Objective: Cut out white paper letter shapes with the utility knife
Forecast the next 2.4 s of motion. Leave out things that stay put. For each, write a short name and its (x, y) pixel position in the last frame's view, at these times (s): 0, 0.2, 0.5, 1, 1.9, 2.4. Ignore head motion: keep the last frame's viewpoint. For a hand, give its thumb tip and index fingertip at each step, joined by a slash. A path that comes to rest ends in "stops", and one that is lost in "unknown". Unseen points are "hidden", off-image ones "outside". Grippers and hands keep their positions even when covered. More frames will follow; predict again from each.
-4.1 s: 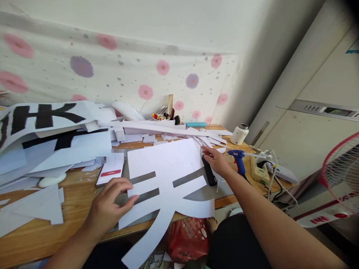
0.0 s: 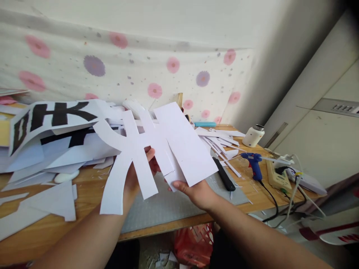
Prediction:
white paper character cutout: (151, 142) (149, 144) (150, 145) (144, 142) (148, 143) (150, 144)
small white paper offcut: (174, 179) (174, 179) (170, 187) (180, 231) hidden hidden
right hand: (172, 184)/(171, 171) (173, 182)/(169, 175) (169, 189)/(164, 185) (187, 228)/(169, 228) (194, 175)/(189, 164) (183, 180)/(182, 169)

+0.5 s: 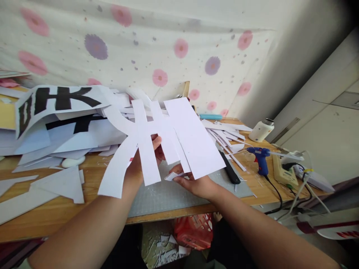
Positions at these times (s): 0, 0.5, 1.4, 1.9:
white paper character cutout: (156, 132) (150, 129) (154, 130) (156, 131)
small white paper offcut: (175, 176) (184, 216) hidden hidden
right hand: (174, 177)/(169, 173) (191, 214)/(174, 214) (201, 165)/(195, 155) (190, 169)/(188, 159)

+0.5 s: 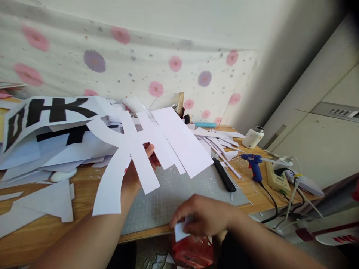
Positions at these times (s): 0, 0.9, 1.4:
right hand: (189, 227)/(172, 228) (198, 175)/(191, 164) (187, 179)/(185, 168)

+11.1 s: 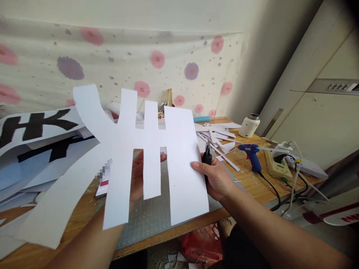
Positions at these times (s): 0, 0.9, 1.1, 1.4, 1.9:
white paper character cutout: (137, 140) (129, 151) (128, 152) (130, 153) (143, 141)
black utility knife: (207, 163) (194, 165) (195, 164) (198, 162) (204, 155)
right hand: (191, 165)/(191, 158) (179, 169)/(182, 164) (180, 170)/(183, 164) (182, 166)/(185, 162) (189, 158)/(193, 154)

